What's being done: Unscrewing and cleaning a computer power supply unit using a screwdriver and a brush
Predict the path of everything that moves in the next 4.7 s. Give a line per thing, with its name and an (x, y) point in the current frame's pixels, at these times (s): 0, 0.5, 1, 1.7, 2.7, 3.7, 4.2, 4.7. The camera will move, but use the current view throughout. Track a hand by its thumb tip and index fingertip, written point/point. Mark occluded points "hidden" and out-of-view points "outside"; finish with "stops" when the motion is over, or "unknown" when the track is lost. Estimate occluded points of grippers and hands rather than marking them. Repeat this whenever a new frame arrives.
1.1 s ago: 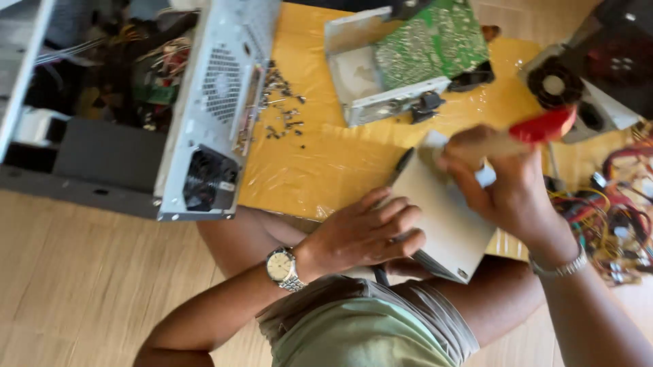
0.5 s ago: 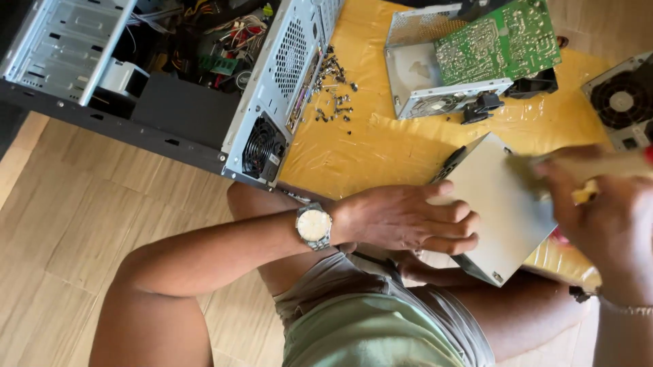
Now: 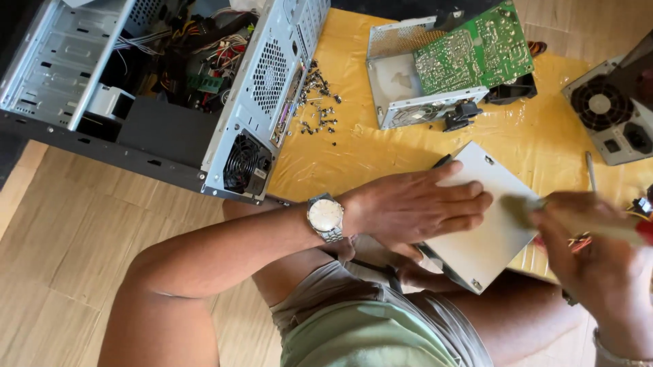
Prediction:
wooden paintbrush with red tip: (582, 221) (567, 236) (560, 253) (541, 302) (490, 213) (556, 310) (544, 307) (541, 303)
left hand: (428, 271)/(482, 218) (421, 265)/(498, 200) (426, 253)/(496, 201) (439, 242)/(496, 201) (438, 259)/(431, 146) unknown
right hand: (524, 238)/(520, 237) (511, 257)/(505, 234) (508, 261)/(503, 250) (507, 269)/(495, 257) (477, 202)/(453, 202) (504, 308)/(495, 291) (491, 304)/(480, 289) (495, 303)/(485, 298)

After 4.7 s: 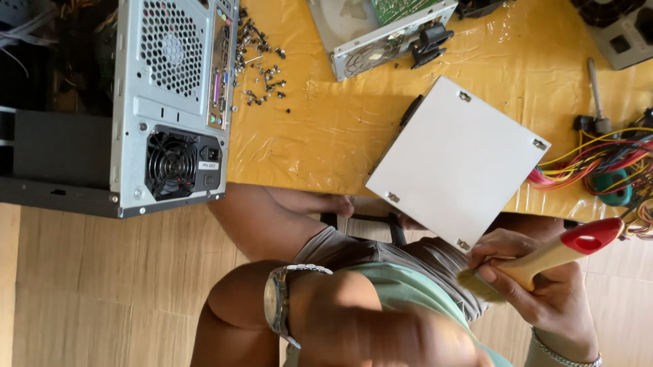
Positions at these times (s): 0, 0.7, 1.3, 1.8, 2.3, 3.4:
light gray power supply unit with colored cables: (458, 165) (452, 171) (466, 205) outside outside outside
wooden paintbrush with red tip: (539, 261) (519, 225) (567, 239) outside outside (510, 133)
right hand: (487, 268)/(476, 262) (504, 225)/(501, 256) (526, 261)/(515, 239) outside outside (496, 138)/(536, 108)

